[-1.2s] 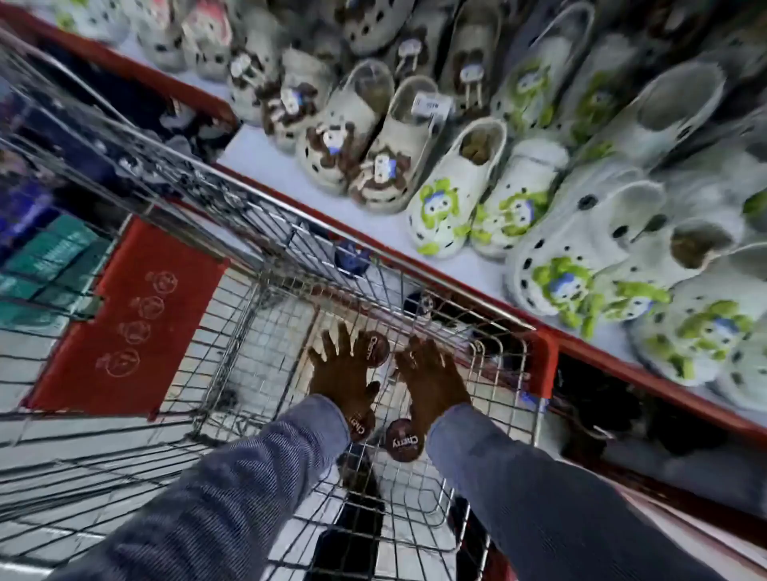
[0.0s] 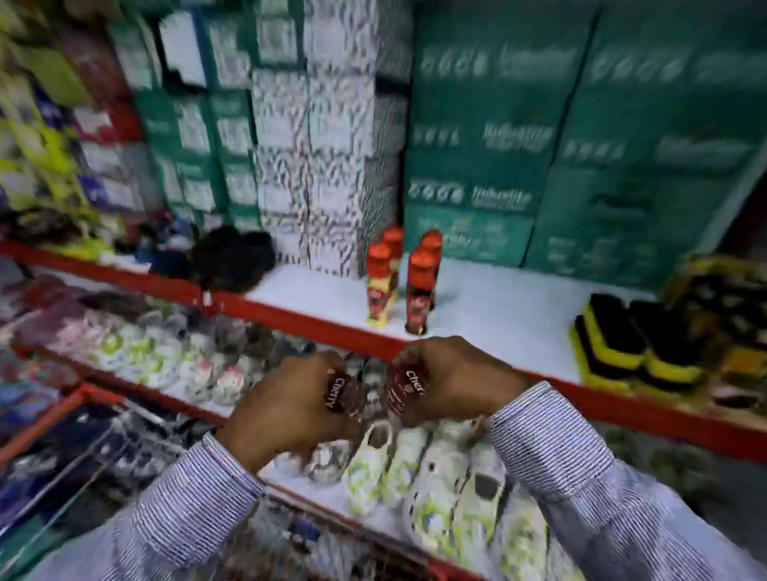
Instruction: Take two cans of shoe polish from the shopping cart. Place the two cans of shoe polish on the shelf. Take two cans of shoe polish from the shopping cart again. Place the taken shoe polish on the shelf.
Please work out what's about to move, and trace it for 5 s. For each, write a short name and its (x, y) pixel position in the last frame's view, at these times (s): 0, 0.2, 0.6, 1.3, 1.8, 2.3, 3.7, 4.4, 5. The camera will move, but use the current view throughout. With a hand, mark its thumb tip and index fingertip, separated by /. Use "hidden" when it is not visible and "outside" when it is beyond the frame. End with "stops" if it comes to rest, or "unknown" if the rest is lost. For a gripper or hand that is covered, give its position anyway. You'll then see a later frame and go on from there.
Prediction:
round dark red Cherry shoe polish can: (344, 393) (426, 327) (485, 301) (472, 309) (472, 309) (472, 309) (472, 309) (472, 309) (481, 309)
round dark red Cherry shoe polish can: (407, 385) (486, 323) (527, 307) (522, 317) stops
round dark red Cherry shoe polish can: outside outside outside outside outside hidden (463, 341) (493, 332) (481, 338)
round dark red Cherry shoe polish can: outside outside outside outside outside hidden (529, 352) (531, 341) (524, 347)
left hand: (361, 434)/(352, 394) (441, 363)/(426, 329) (497, 320)/(477, 290) (487, 334)/(497, 286) outside/(343, 512) outside (483, 369)/(464, 325) (511, 333)/(483, 301) (486, 304)/(489, 307)
right hand: (402, 423)/(400, 391) (479, 352)/(477, 299) (522, 329)/(533, 293) (506, 338)/(522, 279) outside/(392, 502) outside (508, 366)/(534, 354) (523, 334)/(532, 323) (527, 331)/(521, 332)

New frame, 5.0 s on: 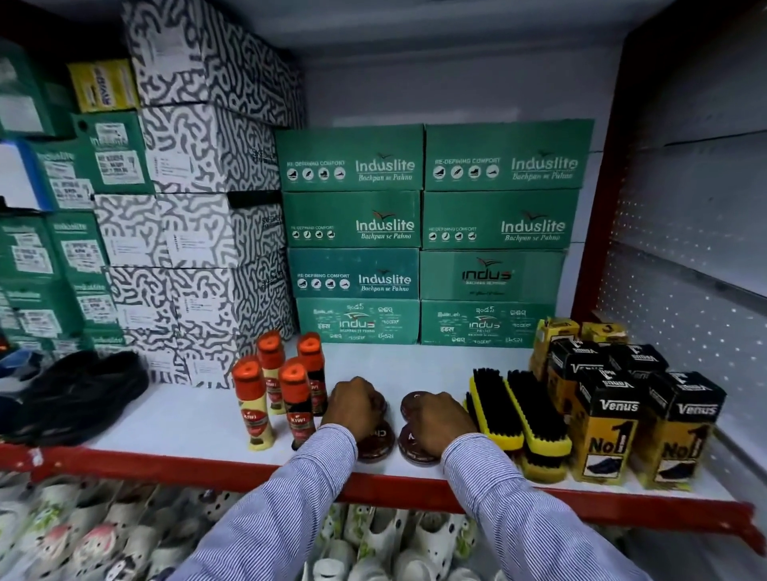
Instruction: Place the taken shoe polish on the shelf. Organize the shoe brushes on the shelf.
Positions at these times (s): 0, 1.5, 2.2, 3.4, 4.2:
left hand: (374, 404)/(379, 405) (392, 442)/(394, 434) (392, 443)/(392, 435) (491, 450)/(511, 413) (519, 420)/(524, 377)
right hand: (416, 428)/(414, 427) (414, 444)/(406, 452) (409, 441)/(403, 451) (543, 456)/(527, 424) (573, 426)/(545, 385)

